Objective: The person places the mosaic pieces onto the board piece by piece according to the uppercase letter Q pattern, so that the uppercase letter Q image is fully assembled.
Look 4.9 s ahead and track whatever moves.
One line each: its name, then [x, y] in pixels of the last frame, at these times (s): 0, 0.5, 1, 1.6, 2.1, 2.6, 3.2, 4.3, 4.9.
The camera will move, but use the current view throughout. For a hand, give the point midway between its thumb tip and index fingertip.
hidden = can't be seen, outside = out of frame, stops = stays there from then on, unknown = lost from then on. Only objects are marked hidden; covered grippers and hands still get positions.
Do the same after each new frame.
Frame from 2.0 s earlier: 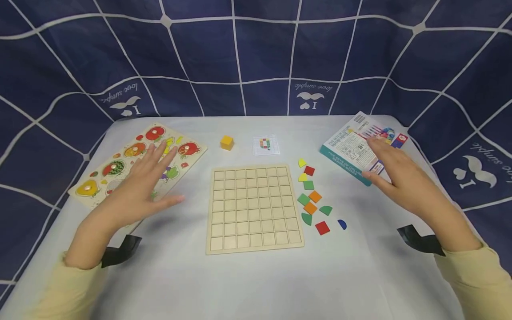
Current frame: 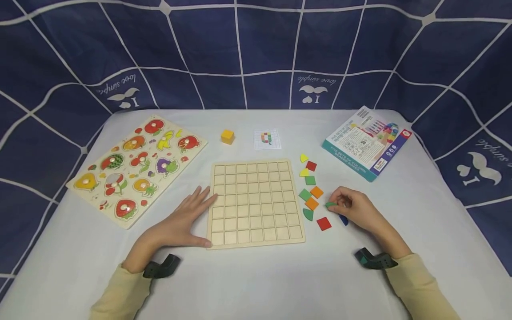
green quarter-circle tile: [330, 204] [306, 195] [275, 199] [267, 205] stops
right hand: [330, 208] [307, 196] [274, 195] [267, 204] [265, 209] [264, 207] [307, 187] [306, 218] [308, 217]

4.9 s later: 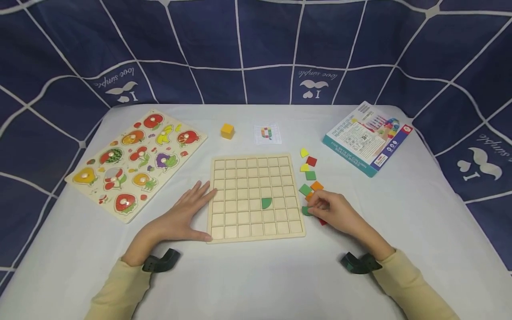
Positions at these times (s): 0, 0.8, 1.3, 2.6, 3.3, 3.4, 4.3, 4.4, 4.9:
green quarter-circle tile: [306, 211] [260, 194] [245, 198] [243, 205] stops
right hand: [308, 213] [256, 192] [240, 195] [237, 205] [266, 183] [281, 180] [315, 187] stops

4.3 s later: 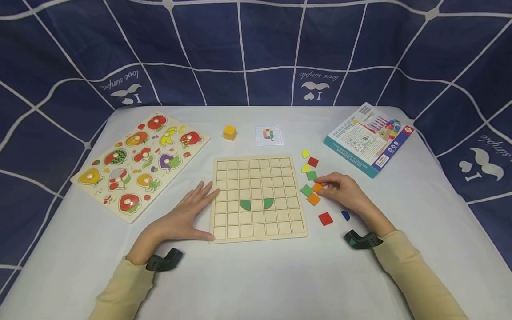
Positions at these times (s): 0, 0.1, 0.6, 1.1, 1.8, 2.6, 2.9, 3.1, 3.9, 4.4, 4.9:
orange square tile: [318, 188] [317, 188] [319, 188] [321, 189] [255, 182] [245, 193] stops
right hand: [317, 187] [316, 188] [316, 191] [321, 186] [257, 178] [242, 191] [243, 189] [256, 183] [317, 192] [312, 201] [313, 201]

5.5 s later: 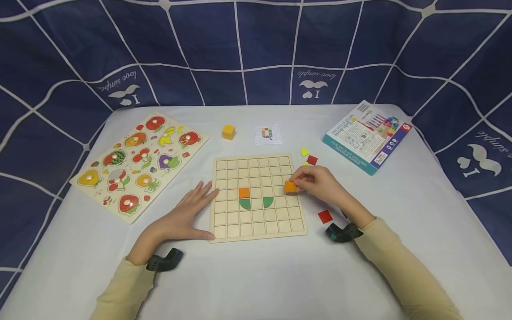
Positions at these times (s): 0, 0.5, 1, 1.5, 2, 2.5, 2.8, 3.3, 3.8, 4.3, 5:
orange square tile: [290, 187] [247, 176] [243, 182] stops
green square tile: [305, 188] [305, 188] [305, 188] [305, 188] [305, 188] [304, 186] [305, 187] [306, 187] [292, 177] [269, 180] [267, 191]
right hand: [291, 185] [245, 173] [240, 178] [249, 172] [298, 175] [303, 185] [301, 190] [303, 187] [290, 173] [269, 177] [266, 187]

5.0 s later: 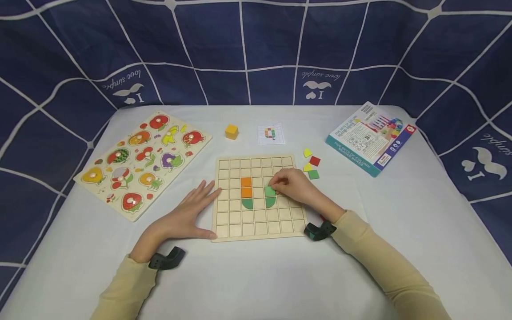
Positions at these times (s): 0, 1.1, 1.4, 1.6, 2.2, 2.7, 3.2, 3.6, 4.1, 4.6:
green square tile: [314, 174] [313, 174] [313, 174] [313, 174] [315, 177] [290, 171] [268, 177] [268, 180] stops
right hand: [268, 188] [315, 170] [315, 173] [314, 173] [317, 173] [291, 168] [268, 174] [268, 177] [281, 174] [326, 199]

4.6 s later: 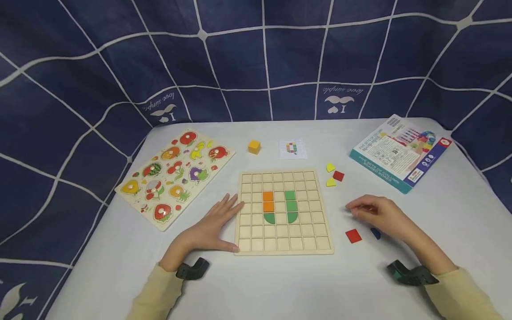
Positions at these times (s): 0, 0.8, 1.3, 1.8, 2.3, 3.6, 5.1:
red square tile: [354, 236] [354, 235] [352, 230] [336, 197] [283, 176] [279, 184] [278, 185]
right hand: [350, 213] [352, 239] [353, 228] [339, 196] [283, 173] [277, 187] [340, 176]

